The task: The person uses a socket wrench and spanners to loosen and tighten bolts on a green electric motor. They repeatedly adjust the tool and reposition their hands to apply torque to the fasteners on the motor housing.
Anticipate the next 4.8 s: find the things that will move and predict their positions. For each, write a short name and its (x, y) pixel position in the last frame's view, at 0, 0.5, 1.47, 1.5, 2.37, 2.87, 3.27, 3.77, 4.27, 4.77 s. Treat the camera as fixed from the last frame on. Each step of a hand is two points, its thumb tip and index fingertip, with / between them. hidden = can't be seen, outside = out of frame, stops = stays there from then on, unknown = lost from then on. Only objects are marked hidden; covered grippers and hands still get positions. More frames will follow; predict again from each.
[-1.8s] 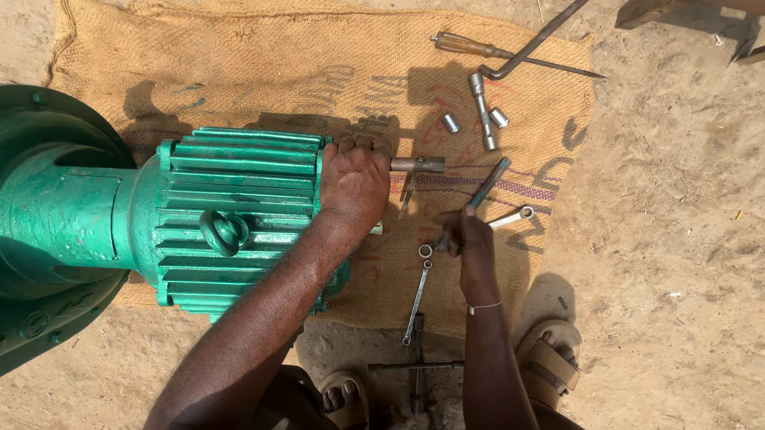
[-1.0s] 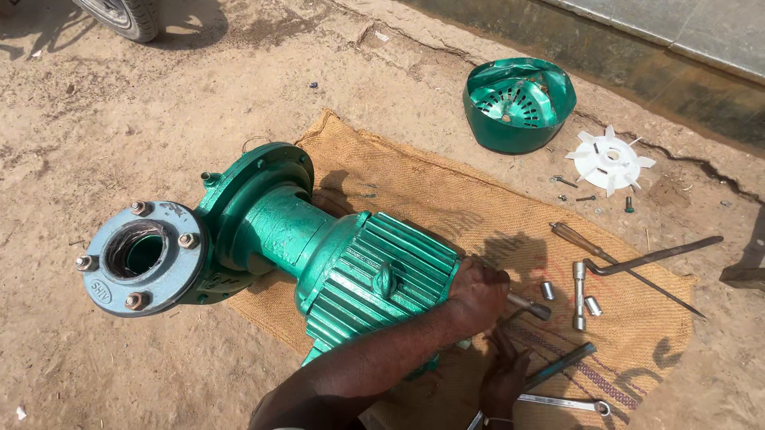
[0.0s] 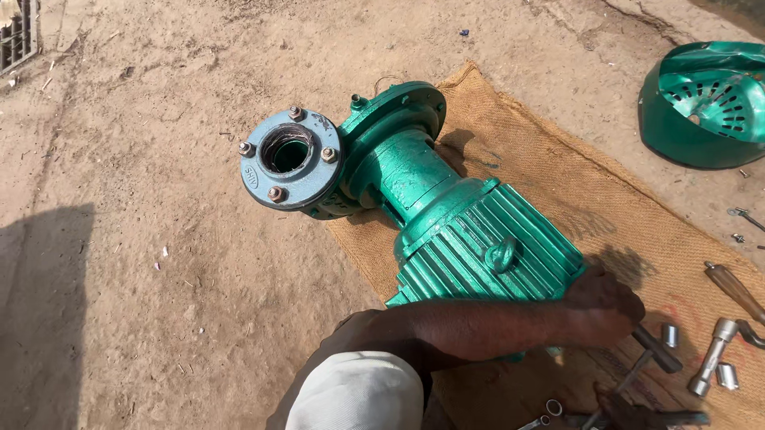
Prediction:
tubular steel socket wrench: (648, 342) (601, 336) (605, 336) (605, 338) (616, 337) (617, 338) (617, 339) (624, 343) (626, 345) (617, 345)
thin steel tommy bar: (624, 382) (624, 391) (666, 369) (645, 396) (657, 323) (640, 330) (596, 372) (601, 387) (614, 398) (648, 419)
left hand: (612, 322)/(612, 318) (560, 322)/(574, 301) (571, 320)/(586, 304) (570, 323)/(584, 304) (576, 312)/(589, 302) (574, 311)/(590, 296) (578, 318)/(591, 300) (588, 319)/(593, 310) (591, 322)/(603, 304) (583, 322)/(595, 305)
right hand: (673, 396)/(647, 345) outside/(602, 392) outside/(673, 353) outside/(634, 374) (707, 377)/(672, 325) (692, 377)/(664, 329) (643, 418)/(620, 368) (660, 425)/(655, 382) outside/(656, 397) outside/(659, 378)

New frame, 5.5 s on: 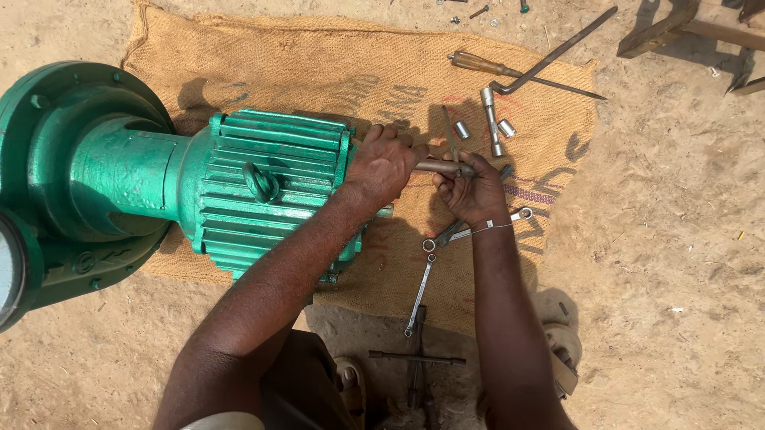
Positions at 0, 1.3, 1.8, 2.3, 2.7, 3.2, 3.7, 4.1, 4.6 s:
tubular steel socket wrench: (438, 166) (446, 229) (408, 254) (416, 257) (425, 256) (407, 247) (435, 234) (460, 236) (454, 255)
thin steel tommy bar: (452, 141) (488, 296) (422, 333) (408, 332) (413, 334) (416, 325) (490, 290) (500, 312) (512, 278)
motor housing bolt: hidden (454, 183) (411, 208) (424, 214) (431, 214) (436, 203) (443, 191) hidden hidden
left hand: (405, 181)/(421, 147) (404, 112)/(395, 84) (380, 135)/(372, 120) (396, 181)/(407, 165) (413, 166)/(416, 160) (434, 167)/(433, 160) (457, 168)/(463, 185) (491, 171)/(488, 193) (456, 179)/(469, 198)
right hand: (472, 148)/(442, 156) (441, 249)/(444, 229) (396, 272)/(407, 249) (406, 268)/(409, 248) (407, 267)/(418, 249) (410, 262)/(410, 254) (448, 243)/(419, 235) (464, 244)/(441, 236) (467, 253)/(449, 261)

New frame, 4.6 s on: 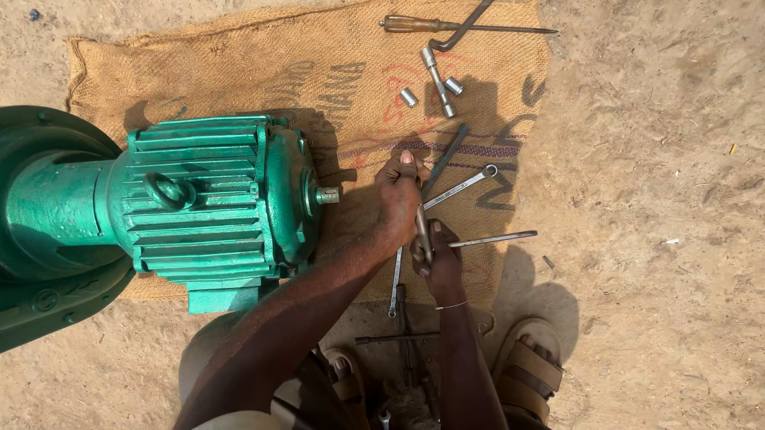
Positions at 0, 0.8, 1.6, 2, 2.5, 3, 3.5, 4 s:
tubular steel socket wrench: (422, 227) (449, 241) (369, 259) (341, 246) (344, 243) (338, 244) (349, 246) (360, 247)
thin steel tommy bar: (486, 240) (485, 277) (404, 232) (358, 201) (362, 199) (350, 202) (360, 205) (371, 210)
left hand: (407, 149)/(426, 166) (334, 78)/(357, 94) (410, 297)/(368, 278) (362, 297)/(341, 286) (361, 293)/(342, 283) (329, 244)/(339, 239) (326, 211)/(332, 206) (331, 217)/(336, 224)
right hand: (436, 223)/(420, 234) (459, 244)/(442, 246) (383, 250)/(386, 251) (341, 229)/(350, 229) (338, 223)/(345, 225) (331, 216)/(336, 211) (325, 205)/(326, 221) (387, 127)/(373, 149)

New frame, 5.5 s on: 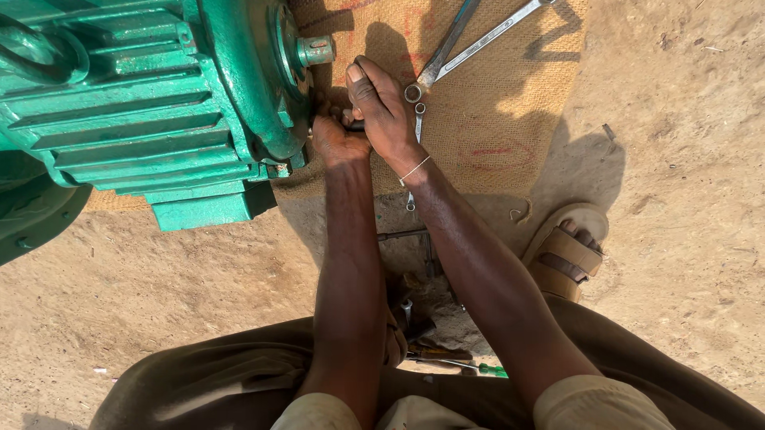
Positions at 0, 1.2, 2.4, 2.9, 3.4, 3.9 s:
tubular steel socket wrench: (355, 125) (363, 118) (365, 115) (373, 111) (376, 110) (379, 110)
thin steel tommy bar: hidden (470, 139) (436, 93) (395, 53) (390, 48) (369, 64)
right hand: (341, 56)/(342, 83) (426, 132)/(420, 124) (418, 108)/(408, 103) outside/(390, 25) outside/(383, 40) outside/(362, 22)

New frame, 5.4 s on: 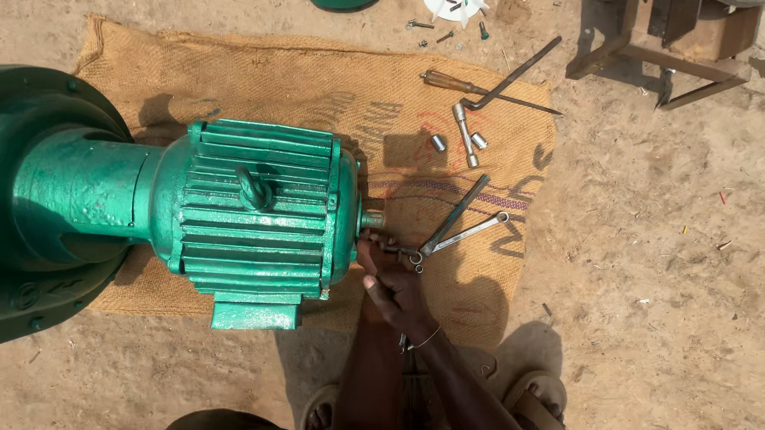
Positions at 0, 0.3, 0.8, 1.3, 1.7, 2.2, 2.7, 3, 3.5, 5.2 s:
tubular steel socket wrench: (392, 248) (403, 270) (403, 233) (352, 194) (326, 198) (329, 203) (345, 200) (356, 201) (362, 197) hidden
thin steel tommy bar: hidden (440, 271) (440, 228) (377, 184) (348, 189) (349, 193) (366, 186) (367, 189) (366, 157) hidden
left hand: (359, 241)/(367, 238) (385, 245)/(384, 235) (398, 235)/(391, 226) (364, 268)/(356, 257) (383, 307)/(336, 273) (390, 334)/(340, 281) (370, 246)/(362, 245) (386, 154)/(365, 146) (384, 132)/(381, 140) (398, 136)/(390, 147)
right hand: (371, 271)/(383, 286) (448, 256)/(445, 268) (433, 211)/(425, 214) (370, 167)/(369, 178) (342, 171)/(341, 180) (340, 170)/(337, 183) (354, 174)/(354, 179) (355, 165)/(349, 168) (382, 176)/(360, 178) (347, 196)/(357, 181)

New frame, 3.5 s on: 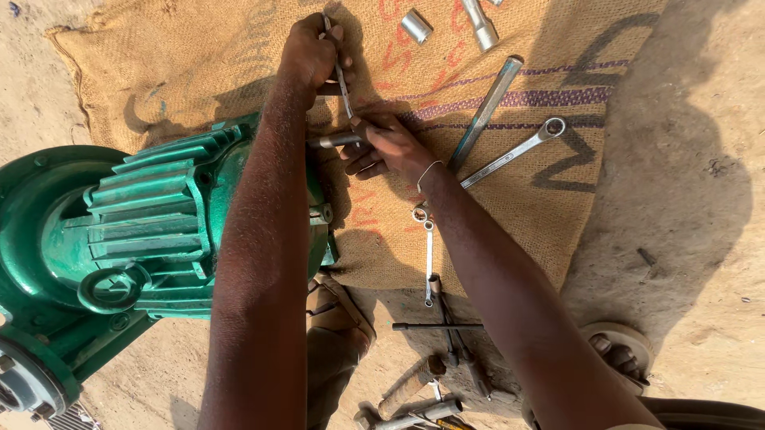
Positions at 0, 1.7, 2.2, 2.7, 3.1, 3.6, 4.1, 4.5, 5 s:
tubular steel socket wrench: (339, 140) hidden (321, 145) (325, 142) (326, 144) (329, 140) (332, 136) (326, 142) (320, 147)
thin steel tommy bar: (338, 69) hidden hidden (348, 118) (344, 152) (340, 129) (337, 106) (337, 80) (340, 85)
left hand: (345, 19)/(353, 27) (354, 27)/(346, 54) (370, 39)/(353, 65) (380, 102)/(362, 135) (382, 141)/(359, 169) (364, 98)/(332, 117) (350, 52)/(336, 76) (322, 18)/(331, 25) (343, 22)/(344, 38)
right hand: (347, 109)/(341, 104) (337, 132)/(345, 103) (346, 113)/(350, 104) (365, 94)/(364, 113) (338, 145)/(340, 131) (345, 142)/(342, 132) (338, 141)/(337, 129) (331, 133)/(351, 132) (325, 125)/(334, 134)

